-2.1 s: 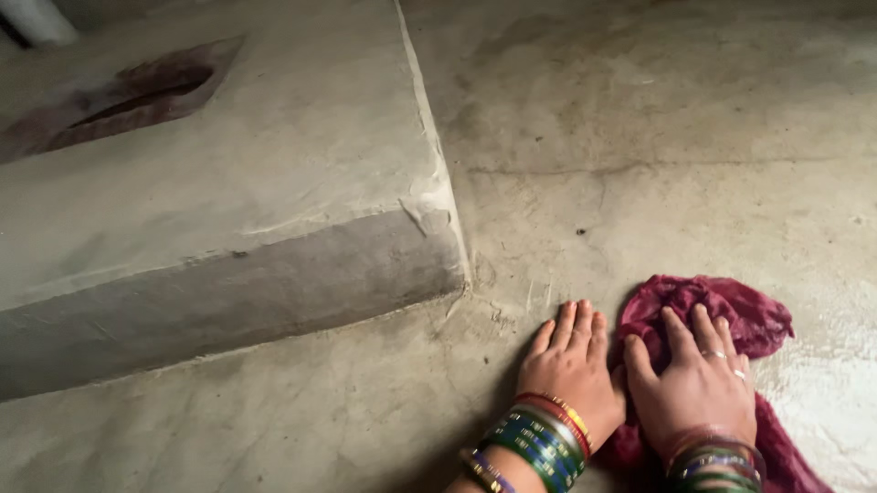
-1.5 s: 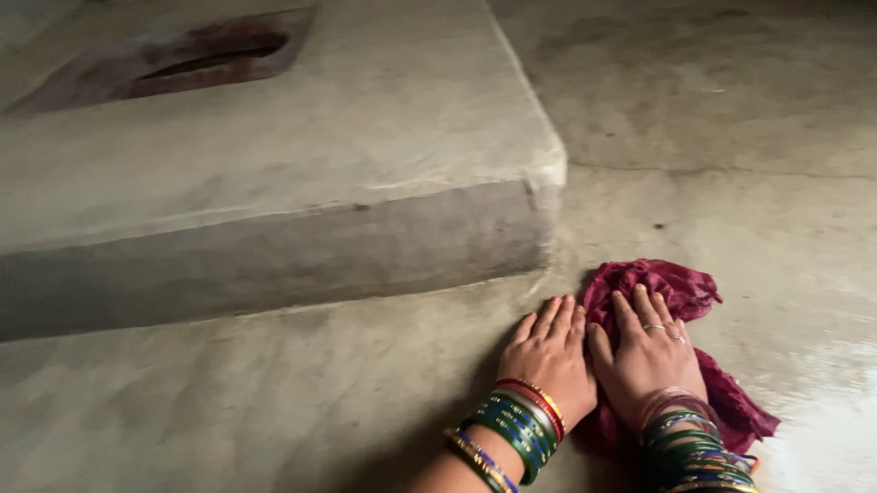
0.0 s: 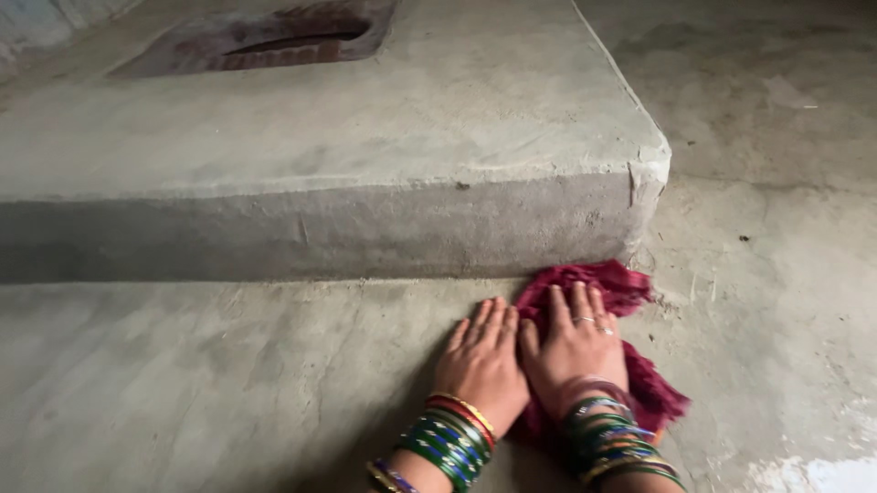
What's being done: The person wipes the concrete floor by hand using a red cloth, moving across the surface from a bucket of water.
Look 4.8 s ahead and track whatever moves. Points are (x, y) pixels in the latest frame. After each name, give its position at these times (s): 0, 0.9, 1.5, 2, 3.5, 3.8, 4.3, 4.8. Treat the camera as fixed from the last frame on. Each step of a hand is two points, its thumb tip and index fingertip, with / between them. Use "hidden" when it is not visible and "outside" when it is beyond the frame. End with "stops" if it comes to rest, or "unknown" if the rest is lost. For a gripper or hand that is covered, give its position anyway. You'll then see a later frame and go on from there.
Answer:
red cloth: (596, 349) (731, 419) (630, 455) (594, 451) (586, 460) (559, 454) (563, 446) (493, 391)
left hand: (516, 349)/(507, 304) (651, 396)/(647, 345) (536, 433)/(533, 378) (513, 440)/(519, 378) (504, 426)/(508, 383) (476, 432)/(479, 383) (474, 442)/(481, 385) (415, 405)/(410, 353)
right hand: (526, 321)/(560, 282) (657, 389)/(691, 344) (548, 420)/(590, 379) (522, 429)/(549, 375) (515, 419)/(551, 379) (487, 423)/(524, 372) (491, 424)/(525, 367) (428, 385)/(450, 326)

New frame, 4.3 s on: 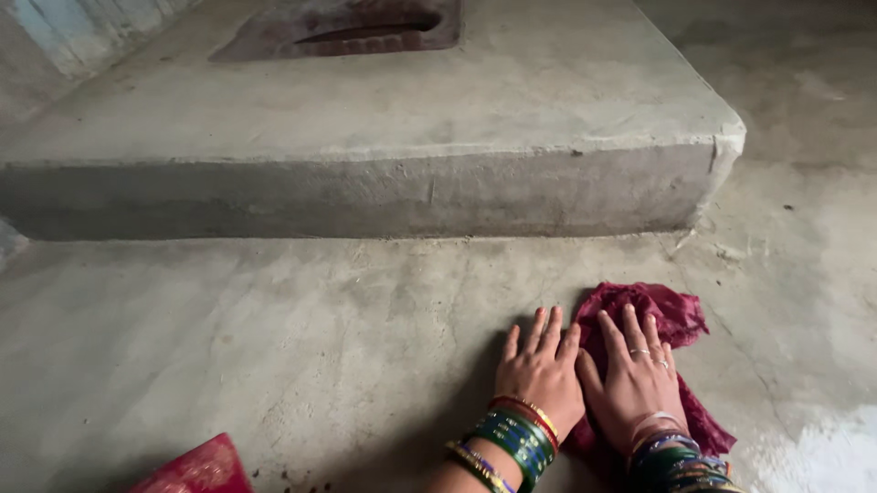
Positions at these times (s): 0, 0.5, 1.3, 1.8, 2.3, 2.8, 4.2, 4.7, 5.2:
red cloth: (644, 370) (580, 331) (609, 296) (568, 287) (510, 290) (441, 290) (405, 342) (402, 346) (405, 319)
left hand: (573, 366)/(573, 323) (519, 339)/(509, 298) (564, 299)/(554, 268) (515, 302)/(507, 267) (453, 300)/(445, 269) (384, 310)/(377, 279) (339, 359)/(339, 321) (345, 358)/(336, 319) (339, 327)/(330, 295)
right hand: (580, 356)/(606, 311) (522, 327)/(536, 280) (566, 293)/(583, 255) (521, 291)/(532, 247) (458, 292)/(474, 250) (393, 299)/(401, 254) (356, 348)/(376, 294) (359, 355)/(366, 290) (351, 324)/(366, 273)

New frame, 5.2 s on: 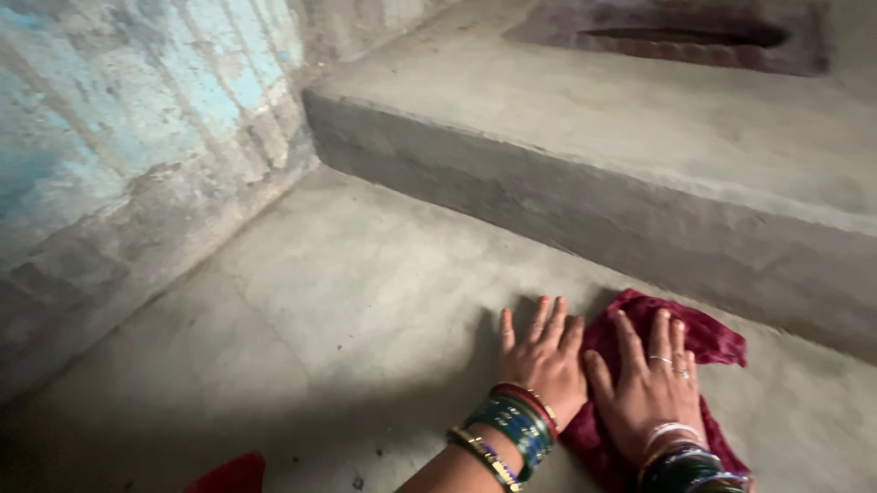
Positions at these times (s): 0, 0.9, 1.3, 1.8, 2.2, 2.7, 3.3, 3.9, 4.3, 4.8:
red cloth: (660, 383) (562, 327) (558, 312) (511, 277) (496, 275) (502, 311) (515, 310) (461, 287) (409, 260) (405, 241)
left hand: (581, 356)/(576, 316) (496, 329)/(480, 289) (490, 312)/(479, 272) (445, 281)/(434, 248) (431, 283)/(415, 252) (443, 315)/(428, 278) (453, 322)/(438, 287) (400, 277)/(397, 244) (363, 252)/(361, 223) (358, 238)/(350, 211)
right hand: (589, 358)/(623, 309) (511, 326)/(518, 277) (509, 310)/(514, 260) (466, 275)/(470, 233) (442, 280)/(451, 234) (457, 321)/(462, 272) (476, 329)/(489, 285) (417, 284)/(451, 245) (371, 258)/(384, 221) (366, 240)/(376, 206)

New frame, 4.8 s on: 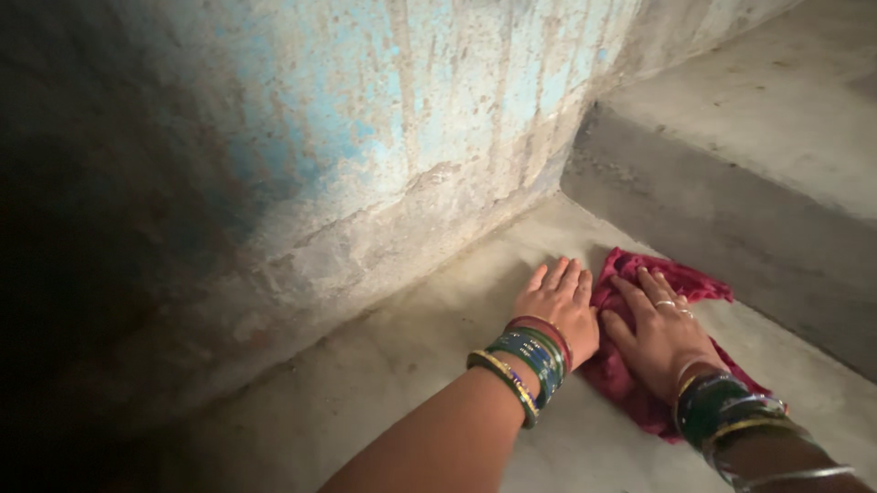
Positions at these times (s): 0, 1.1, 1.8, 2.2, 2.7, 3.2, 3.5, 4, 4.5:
red cloth: (660, 337) (614, 283) (579, 267) (556, 289) (538, 303) (535, 302) (511, 321) (527, 347) (630, 387)
left hand: (592, 310)/(583, 269) (552, 267)/(539, 233) (533, 259)/(530, 219) (495, 283)/(493, 240) (480, 295)/(473, 256) (468, 301)/(459, 261) (437, 317)/(429, 279) (464, 325)/(454, 291) (565, 360)/(551, 314)
right hand: (605, 317)/(621, 275) (567, 272)/(579, 231) (544, 257)/(540, 220) (509, 282)/(506, 242) (491, 302)/(489, 256) (481, 300)/(489, 253) (452, 321)/(464, 268) (475, 334)/(488, 288) (575, 368)/(595, 318)

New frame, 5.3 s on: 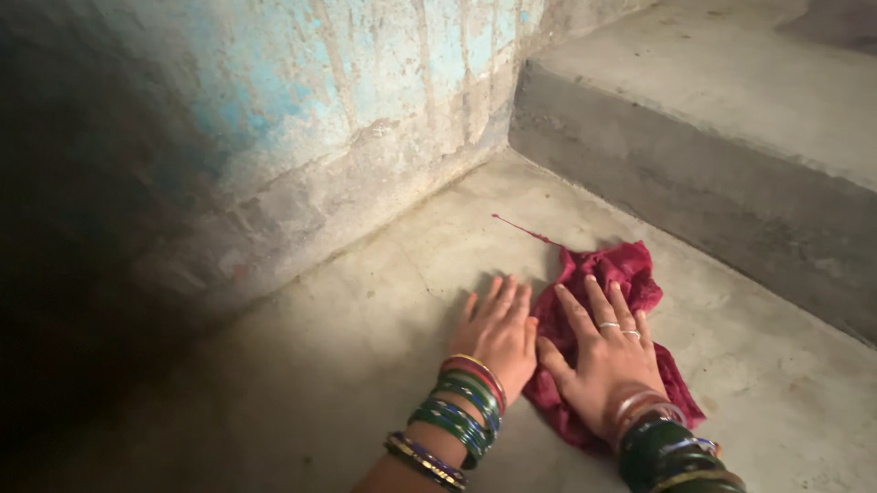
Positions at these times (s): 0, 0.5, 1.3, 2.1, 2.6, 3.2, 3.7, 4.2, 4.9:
red cloth: (606, 342) (653, 350) (806, 440) (786, 383) outside outside outside outside outside
left hand: (532, 319)/(522, 282) (589, 319)/(568, 288) (743, 395)/(707, 351) (723, 356)/(684, 319) (850, 422)/(801, 363) outside/(863, 417) (834, 455)/(809, 395) outside/(865, 427) outside
right hand: (541, 345)/(561, 280) (587, 335)/(609, 283) (736, 408)/(760, 355) (710, 361)/(716, 304) (820, 416)/(844, 359) outside (846, 466)/outside outside outside

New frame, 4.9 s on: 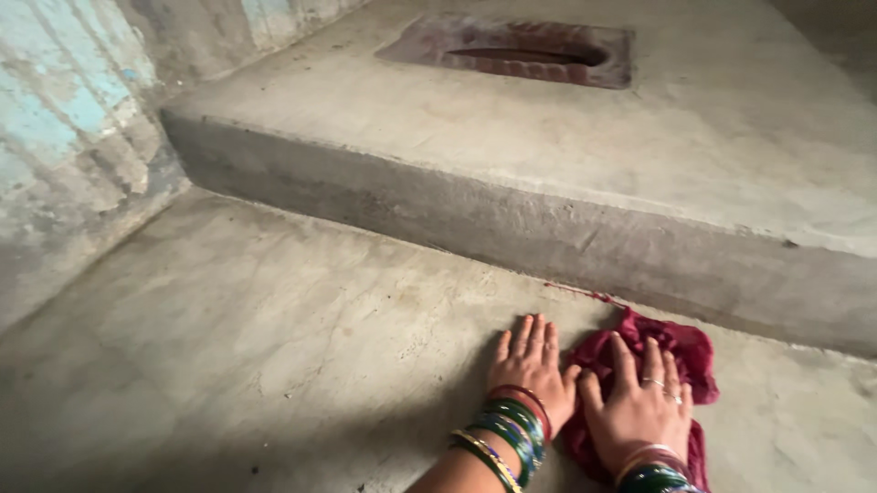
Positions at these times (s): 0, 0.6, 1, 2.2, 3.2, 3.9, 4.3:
red cloth: (641, 397) (613, 396) (623, 410) (731, 411) (767, 437) (734, 423) (744, 417)
left hand: (575, 368)/(548, 322) (547, 390)/(517, 342) (562, 401)/(529, 351) (658, 381)/(639, 332) (700, 391)/(694, 344) (666, 386)/(662, 336) (676, 390)/(675, 337)
right hand: (586, 376)/(621, 333) (558, 391)/(585, 336) (572, 402)/(599, 349) (674, 390)/(687, 345) (709, 419)/(738, 364) (684, 426)/(701, 346) (707, 407)/(724, 341)

